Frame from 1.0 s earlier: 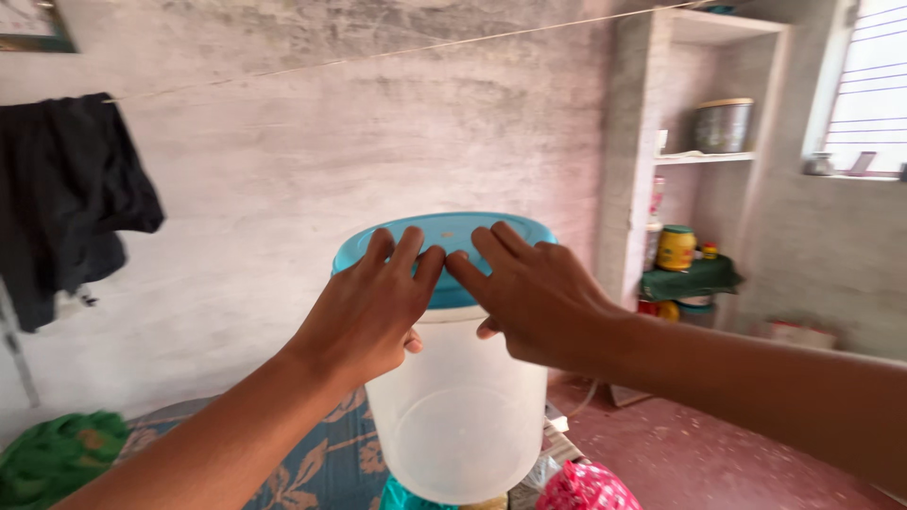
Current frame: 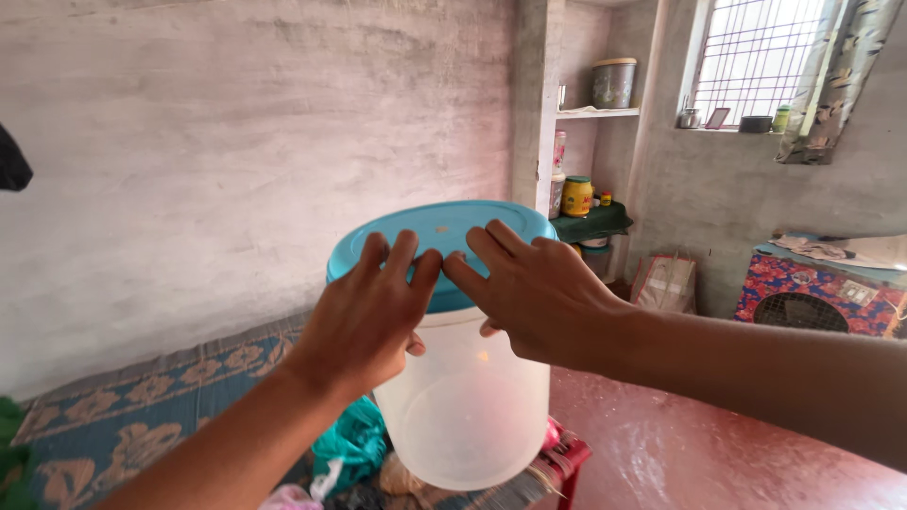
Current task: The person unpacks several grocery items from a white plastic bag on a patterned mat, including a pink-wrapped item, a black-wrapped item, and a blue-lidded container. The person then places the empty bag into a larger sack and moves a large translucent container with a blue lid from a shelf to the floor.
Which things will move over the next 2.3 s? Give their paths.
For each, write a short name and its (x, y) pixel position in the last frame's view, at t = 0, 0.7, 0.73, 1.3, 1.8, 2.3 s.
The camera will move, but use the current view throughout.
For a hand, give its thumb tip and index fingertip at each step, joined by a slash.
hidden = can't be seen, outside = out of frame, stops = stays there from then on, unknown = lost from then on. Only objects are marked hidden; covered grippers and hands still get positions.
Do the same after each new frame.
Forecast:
large translucent container with blue lid: (451, 343) outside outside outside outside outside
left hand: (411, 346)/(428, 262) outside/(543, 468) outside/(548, 478) outside outside outside
right hand: (489, 334)/(459, 265) outside/(576, 458) outside/(581, 470) outside outside outside

